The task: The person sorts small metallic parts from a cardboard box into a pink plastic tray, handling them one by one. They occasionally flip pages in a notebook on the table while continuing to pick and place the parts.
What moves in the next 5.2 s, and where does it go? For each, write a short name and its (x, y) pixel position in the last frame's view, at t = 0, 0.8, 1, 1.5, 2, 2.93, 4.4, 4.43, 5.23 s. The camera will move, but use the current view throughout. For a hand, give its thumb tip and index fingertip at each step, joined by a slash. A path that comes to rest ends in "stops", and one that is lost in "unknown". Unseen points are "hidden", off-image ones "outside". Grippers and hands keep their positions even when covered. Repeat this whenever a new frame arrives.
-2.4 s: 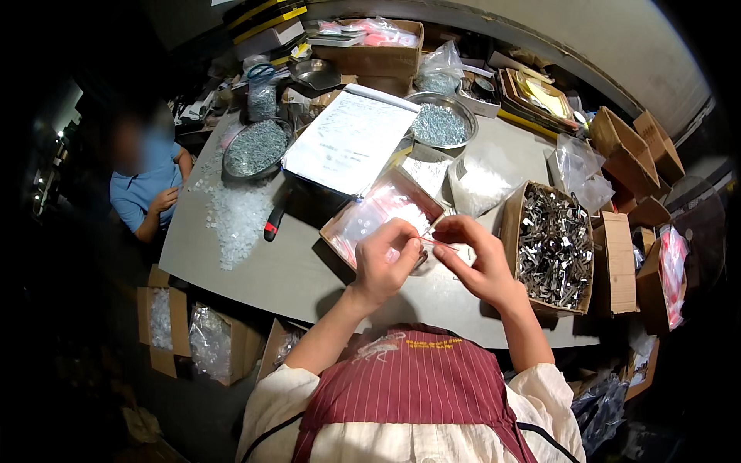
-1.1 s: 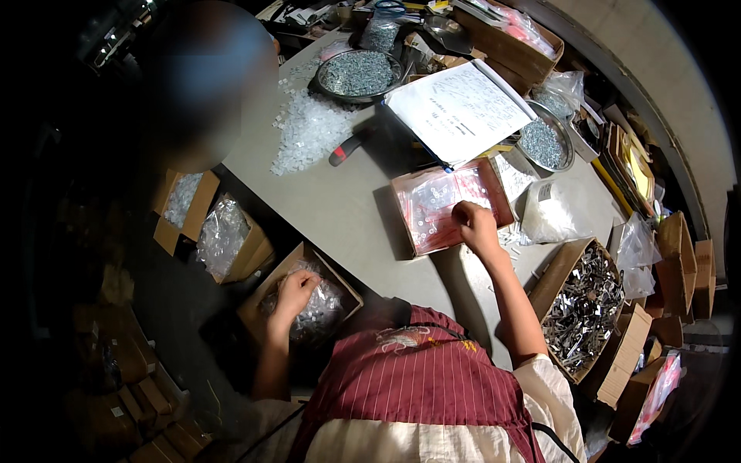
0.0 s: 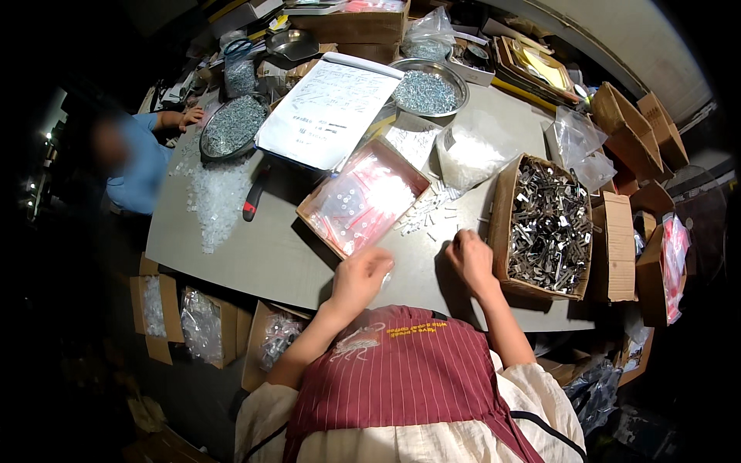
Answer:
small clear zip bag: (384, 278) (418, 267) (419, 272) (411, 271) (403, 270) (407, 248) (399, 264) (399, 264) (400, 244)
slim metal bracket: hidden hidden hidden hidden hidden (557, 193) (440, 265) (443, 265) (422, 242)
left hand: (389, 261)/(387, 259) (416, 275)/(422, 255) (416, 277)/(427, 252) (416, 273)/(417, 264) (410, 274)/(408, 267) (421, 252)/(418, 241) (421, 236)/(431, 239) (421, 237)/(432, 240) (420, 246)/(408, 231)
right hand: (452, 245)/(460, 243) (449, 268)/(439, 256) (443, 296)/(420, 275) (515, 236)/(514, 224) (532, 220)/(536, 213) (555, 198)/(555, 192) (436, 242)/(444, 227) (436, 242)/(443, 227) (439, 250)/(444, 245)

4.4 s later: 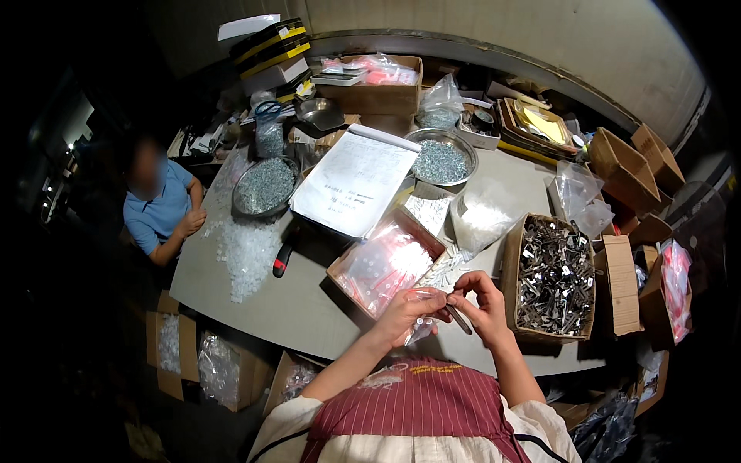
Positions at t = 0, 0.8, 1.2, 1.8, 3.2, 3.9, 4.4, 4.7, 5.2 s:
small clear zip bag: (420, 318) (420, 302) (420, 308) (419, 297) hidden hidden hidden hidden hidden
small clear zip bag: hidden hidden hidden hidden hidden (388, 296) (401, 324) (425, 315) (431, 316)
slim metal bracket: (459, 318) (440, 299) (423, 300) hidden hidden hidden hidden hidden hidden
left hand: (439, 295)/(448, 297) (437, 303)/(427, 290) (435, 308)/(441, 296) (416, 283)/(414, 286) (373, 281)/(371, 268) (385, 290)/(389, 285) (405, 311)/(401, 307) (423, 319)/(419, 313) (429, 322)/(438, 300)
right hand: (451, 298)/(458, 286) (454, 305)/(458, 300) (443, 300)/(436, 288) (428, 292)/(429, 284) (388, 268)/(386, 257) (467, 280)/(469, 272) (449, 302)/(455, 299) (446, 303)/(448, 295) (456, 330)/(439, 313)

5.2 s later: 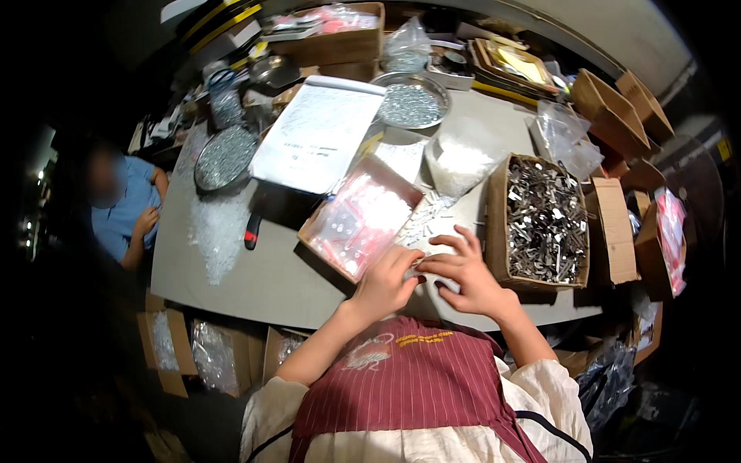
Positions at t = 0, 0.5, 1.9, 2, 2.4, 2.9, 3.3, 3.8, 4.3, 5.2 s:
small clear zip bag: (413, 272) (407, 277) (389, 286) (389, 284) (404, 277) (403, 284) (408, 284) (457, 250) (504, 252) (445, 244)
slim metal bracket: hidden hidden hidden hidden hidden hidden hidden (513, 235) (526, 262) (450, 255)
left hand: (412, 279)/(419, 254) (413, 278)/(411, 269) (400, 285)/(395, 278) (400, 284)/(394, 277) (413, 278)/(405, 267) (412, 285)/(406, 273) (416, 287)/(411, 276) (465, 259)/(463, 247) (509, 257)/(511, 244) (443, 246)/(454, 243)
right hand: (443, 285)/(421, 269) (490, 240)/(483, 223) (531, 196)/(529, 191) (533, 200)/(533, 194) (545, 203)/(550, 197) (539, 217)/(546, 212) (535, 223)/(543, 222) (519, 240)/(525, 235) (535, 255)/(542, 253) (467, 238)/(466, 235)

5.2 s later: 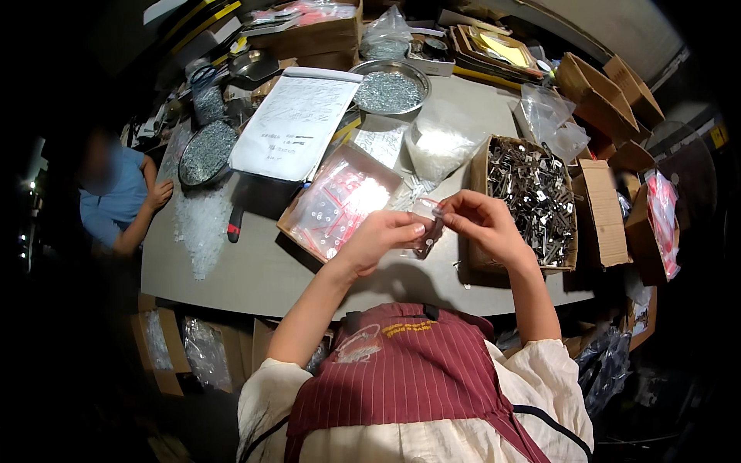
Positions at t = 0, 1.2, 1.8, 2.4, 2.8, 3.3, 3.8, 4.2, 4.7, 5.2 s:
small clear zip bag: (424, 227) (329, 273) hidden hidden hidden hidden hidden hidden hidden hidden
small clear zip bag: hidden hidden hidden (348, 202) (377, 224) hidden hidden hidden (395, 273) (401, 277)
slim metal bracket: (430, 237) (338, 282) hidden hidden hidden hidden hidden hidden hidden hidden
left hand: (421, 229)/(434, 226) (308, 266)/(313, 270) (284, 294)/(287, 302) (338, 236)/(337, 227) (370, 230)/(372, 222) (386, 281)/(399, 268) (388, 285)/(389, 280) (393, 281)/(389, 276) (394, 278)/(397, 260) (396, 275)/(398, 258)
right hand: (446, 220)/(446, 217) (355, 271)/(354, 264) (368, 200)/(359, 194) (366, 185)/(361, 187) (407, 217)/(400, 210) (446, 269)/(451, 260) (425, 208)/(431, 203) (424, 226)/(432, 223) (416, 272)/(408, 258) (422, 299)/(402, 282)

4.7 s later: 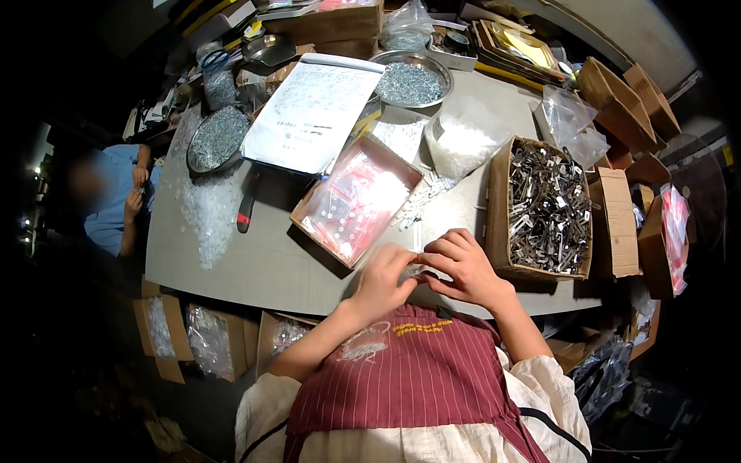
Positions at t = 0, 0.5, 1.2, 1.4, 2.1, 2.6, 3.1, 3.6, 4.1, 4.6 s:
small clear zip bag: (412, 273) (417, 278) (393, 274) (396, 275) (388, 273) (390, 274) (392, 273) (393, 267) (399, 278) (400, 263)
slim metal bracket: hidden hidden (527, 201) (441, 235) (426, 244) (424, 225) (426, 217) (415, 241) (401, 274) hidden
left hand: (411, 278)/(414, 260) (411, 274)/(415, 258) (402, 273)/(400, 267) (405, 274)/(401, 266) (398, 271)/(394, 263) (398, 273)/(394, 265) (401, 273)/(397, 265) (403, 269)/(397, 260) (411, 274)/(403, 262) (401, 265)/(401, 252)
right hand: (434, 273)/(427, 259) (438, 301)/(419, 283) (528, 205)/(530, 194) (460, 238)/(457, 229) (442, 247)/(441, 245) (431, 230)/(437, 221) (428, 219)/(433, 216) (426, 230)/(424, 229) (420, 272)/(406, 260) (418, 264)/(414, 255)

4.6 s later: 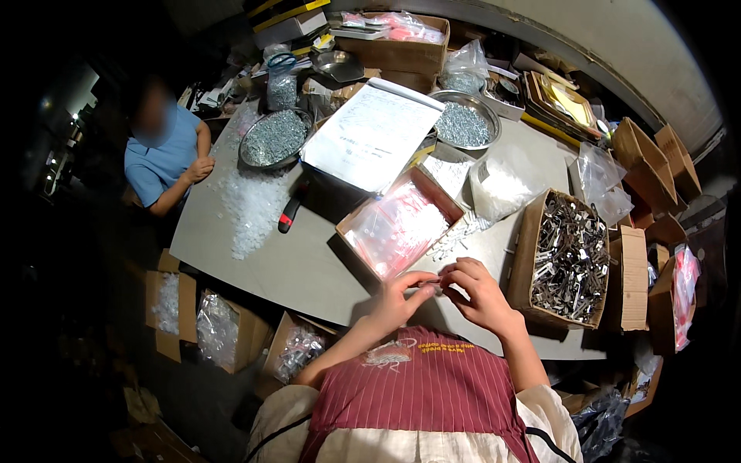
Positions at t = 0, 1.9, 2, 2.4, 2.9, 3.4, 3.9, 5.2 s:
small clear zip bag: (432, 288) (343, 285) stops
handwritten notebook pages: (372, 137) (369, 131) (368, 131) (385, 93) (388, 88) (414, 59) (386, 95) (418, 60)
left hand: (432, 291)/(433, 279) (333, 265)/(335, 267) stops
right hand: (448, 292)/(446, 282) (392, 187)/(384, 175) (392, 186)/(384, 173) (436, 92)/(433, 99) (444, 88)/(439, 92) (470, 40)/(466, 44) (441, 82)/(439, 87) (451, 58)/(468, 35)

